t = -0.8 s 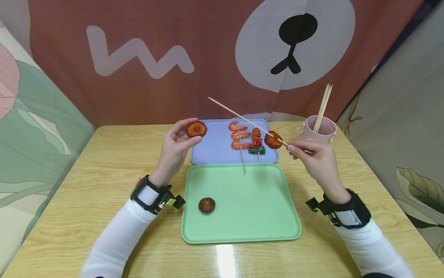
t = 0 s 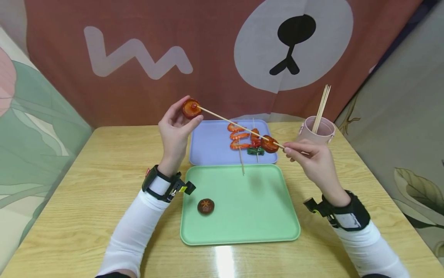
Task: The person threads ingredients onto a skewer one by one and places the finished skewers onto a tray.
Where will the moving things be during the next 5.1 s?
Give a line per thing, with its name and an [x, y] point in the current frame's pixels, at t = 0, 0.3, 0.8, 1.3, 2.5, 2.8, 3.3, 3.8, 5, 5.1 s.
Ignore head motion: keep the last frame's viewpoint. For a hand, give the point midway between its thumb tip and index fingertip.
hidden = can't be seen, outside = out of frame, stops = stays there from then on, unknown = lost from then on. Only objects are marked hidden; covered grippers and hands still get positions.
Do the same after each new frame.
wooden skewer: [242, 127] [241, 129] [241, 129] [242, 130] [243, 130] [243, 131] [239, 132] [239, 133] [233, 137] [234, 138]
brown shiitake mushroom: [270, 144] [269, 145] [268, 146] [267, 147] [270, 146] [268, 147] [265, 148] [266, 148] [258, 155] [258, 156]
brown shiitake mushroom: [191, 109] [192, 109] [193, 110] [195, 111] [198, 110] [199, 112] [202, 115] [208, 119] [233, 138] [235, 140]
left hand: [196, 105] [196, 106] [197, 107] [201, 108] [199, 110] [199, 110] [204, 113] [209, 117] [233, 139] [235, 141]
right hand: [287, 149] [286, 149] [286, 150] [285, 150] [287, 151] [285, 152] [283, 156] [284, 156] [276, 162] [275, 163]

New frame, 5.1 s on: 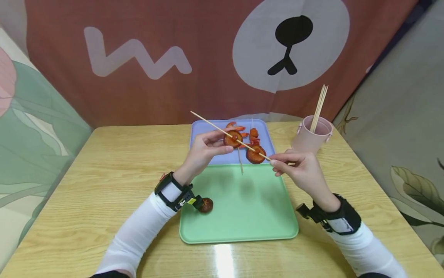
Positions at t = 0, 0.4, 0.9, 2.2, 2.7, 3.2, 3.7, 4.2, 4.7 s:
wooden skewer: [232, 137] [232, 137] [233, 138] [274, 129] [272, 130] [272, 127] [266, 114] [257, 113] hidden
brown shiitake mushroom: [256, 154] [256, 154] [258, 153] [292, 145] [291, 145] [291, 142] [287, 132] [281, 132] hidden
brown shiitake mushroom: [233, 139] [233, 139] [234, 140] [273, 131] [272, 132] [272, 129] [266, 117] [259, 117] hidden
small brown shiitake mushroom: [205, 205] [205, 205] [205, 205] [204, 204] [205, 205] [213, 184] [210, 148] [202, 127] hidden
left hand: [234, 140] [234, 141] [232, 138] [207, 208] [207, 210] [217, 189] [214, 149] [203, 126] unknown
right hand: [273, 161] [273, 162] [275, 158] [309, 150] [307, 150] [308, 148] [305, 139] [299, 139] unknown

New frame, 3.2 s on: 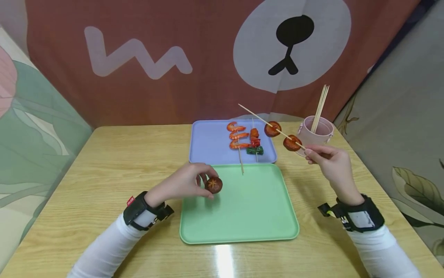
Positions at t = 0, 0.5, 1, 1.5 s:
wooden skewer: [273, 127] [267, 114] [258, 113] hidden
brown shiitake mushroom: [292, 143] [288, 133] [282, 133] hidden
brown shiitake mushroom: [273, 129] [267, 117] [260, 117] hidden
small brown shiitake mushroom: [214, 185] [211, 148] [202, 128] hidden
left hand: [218, 189] [215, 149] [204, 126] unknown
right hand: [309, 148] [306, 139] [300, 139] unknown

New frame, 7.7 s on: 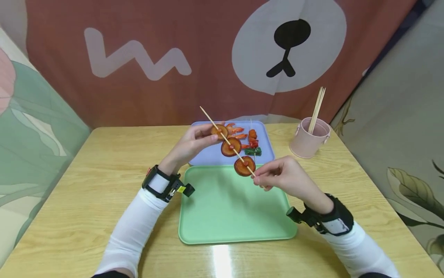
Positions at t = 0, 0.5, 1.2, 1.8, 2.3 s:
brown shiitake mushroom: [244, 166] [233, 153] [222, 151] [221, 152] hidden
brown shiitake mushroom: [231, 147] [227, 137] [220, 140] [220, 142] hidden
left hand: [222, 131] [193, 129] [159, 148] [156, 154] unknown
right hand: [256, 180] [238, 165] [225, 159] [224, 160] unknown

